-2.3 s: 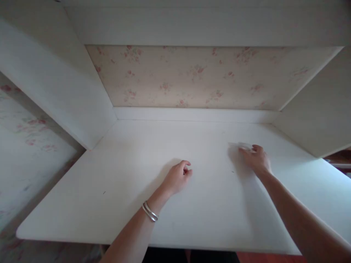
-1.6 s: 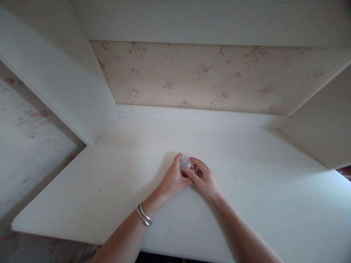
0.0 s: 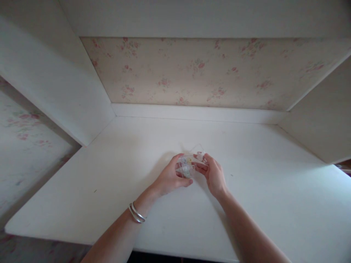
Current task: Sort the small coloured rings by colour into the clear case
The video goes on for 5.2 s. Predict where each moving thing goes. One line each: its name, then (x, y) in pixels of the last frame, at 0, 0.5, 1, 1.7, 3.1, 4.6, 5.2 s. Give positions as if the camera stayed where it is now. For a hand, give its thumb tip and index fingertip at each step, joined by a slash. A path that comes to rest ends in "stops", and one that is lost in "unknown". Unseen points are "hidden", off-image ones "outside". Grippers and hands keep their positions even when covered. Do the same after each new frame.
clear plastic case: (192, 163) (197, 161) (206, 154) (203, 151) (187, 166) (186, 171) (187, 172)
bunch of small coloured rings: (185, 164) (185, 159) (173, 155) (143, 133) stops
left hand: (194, 181)/(187, 156) (193, 178)/(183, 153) (183, 164)/(172, 148) (136, 136)/(144, 125) (193, 176)/(179, 152) (180, 160)/(184, 155) (183, 161)/(186, 158)
right hand: (205, 155)/(197, 155) (212, 152)/(204, 154) (220, 151)/(211, 149) (215, 151)/(207, 149) (186, 171)/(188, 159) (195, 161)/(191, 154) (195, 162)/(189, 161)

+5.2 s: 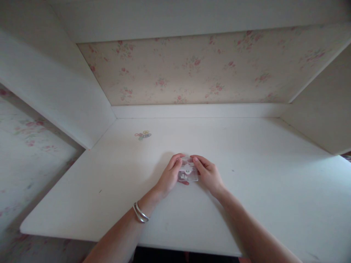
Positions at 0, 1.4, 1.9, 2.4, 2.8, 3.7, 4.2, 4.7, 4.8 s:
clear plastic case: (188, 169) (246, 142) (250, 145) (255, 148) stops
bunch of small coloured rings: (143, 135) (143, 135) (143, 135) (143, 135) (143, 135) (143, 135) (147, 133) (148, 133) (157, 136)
left hand: (182, 159)/(186, 156) (186, 162)/(187, 155) (187, 166)/(189, 161) (189, 166)/(191, 167) (188, 166)/(190, 169) (145, 132)/(141, 129) (151, 134)/(148, 132) (152, 136)/(151, 132) (158, 137)/(159, 134)
right hand: (194, 160)/(189, 158) (252, 145)/(251, 144) unknown

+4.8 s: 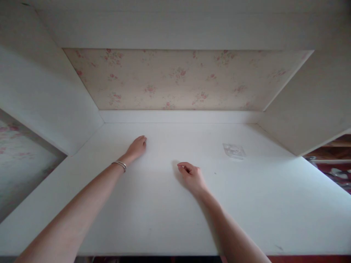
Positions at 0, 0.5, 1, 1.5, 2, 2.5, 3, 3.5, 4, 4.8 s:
bunch of small coloured rings: (145, 141) (179, 157) (176, 162) (179, 161) (178, 158) stops
small green ring: hidden hidden hidden hidden hidden hidden hidden hidden (173, 166) (168, 179)
left hand: (146, 142)/(147, 138) (180, 156)/(185, 152) (164, 159)/(165, 155) (176, 169)/(177, 162) (171, 168)/(175, 165) (171, 168)/(174, 163) (172, 168)/(175, 168) (173, 168)/(175, 168) (173, 170)/(174, 172) (166, 178)/(167, 181)
right hand: (181, 167)/(177, 167) (188, 162)/(184, 162) (192, 162)/(189, 161) (186, 166)/(181, 162) (187, 166)/(181, 164) (191, 164)/(183, 160) (184, 169)/(180, 163) (183, 168)/(181, 166) (183, 164)/(181, 165) (180, 167)/(177, 166)

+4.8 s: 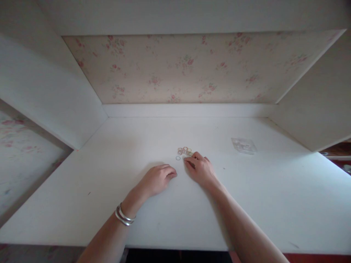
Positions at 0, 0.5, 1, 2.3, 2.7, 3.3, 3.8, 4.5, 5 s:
small blue ring: hidden hidden (188, 158) (175, 174) (175, 174) (179, 174) stops
left hand: (174, 173)/(175, 176) (168, 166)/(168, 168) (168, 165)/(168, 167) (167, 165)/(167, 166) (167, 165)/(168, 166) (167, 166)/(168, 166) (168, 165)/(169, 167) (177, 160)/(178, 160) (177, 162)/(178, 163)
right hand: (187, 162)/(184, 161) (190, 161)/(186, 161) (191, 159)/(187, 159) (180, 176)/(175, 176) (180, 177)/(175, 177) (186, 176)/(182, 178) (195, 163)/(192, 164) (194, 164)/(190, 160) (196, 163)/(191, 160)

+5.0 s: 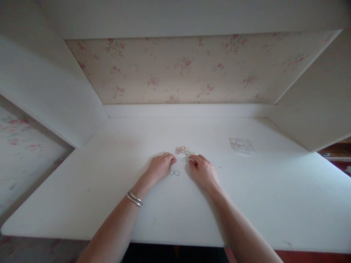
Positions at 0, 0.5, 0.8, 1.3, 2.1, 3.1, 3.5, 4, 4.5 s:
small blue ring: (175, 159) (178, 172) stops
small blue ring: hidden hidden hidden (190, 158) (186, 173) (180, 172) stops
left hand: (174, 160)/(175, 162) (176, 173)/(178, 176) (176, 174)/(178, 178) (175, 171)/(179, 174) (158, 161)/(164, 162) (159, 161)/(164, 162) (160, 162)/(164, 162) (181, 163)/(182, 163) (184, 161)/(184, 163)
right hand: (193, 161)/(189, 158) (191, 162)/(187, 161) (192, 160)/(188, 160) (192, 159)/(189, 159) (192, 169)/(189, 172) (183, 173)/(179, 174) (183, 174)/(179, 175) (199, 159)/(195, 159) (193, 161)/(190, 161)

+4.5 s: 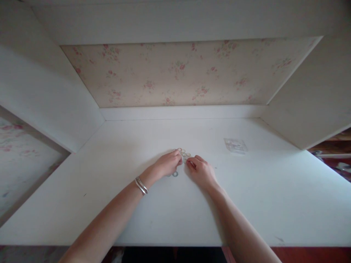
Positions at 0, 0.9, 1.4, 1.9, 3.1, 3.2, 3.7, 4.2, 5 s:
small green ring: (182, 161) (169, 174) (168, 174) hidden (168, 173) stops
small green ring: (186, 161) (183, 164) (175, 170) (166, 175) stops
small purple-blue ring: (188, 163) (188, 163) (188, 163) (188, 163) (188, 163) (189, 164) (189, 163) (184, 167) (174, 173)
left hand: (180, 163)/(180, 165) (167, 176)/(168, 177) (165, 174)/(167, 176) (157, 166)/(159, 168) stops
right hand: (189, 163)/(186, 163) (186, 165)/(184, 168) (177, 169)/(175, 170) (169, 176)/(167, 178) (192, 166)/(190, 169) (192, 166)/(190, 169) (191, 165)/(188, 167) (187, 167)/(185, 170) (177, 175)/(173, 177)

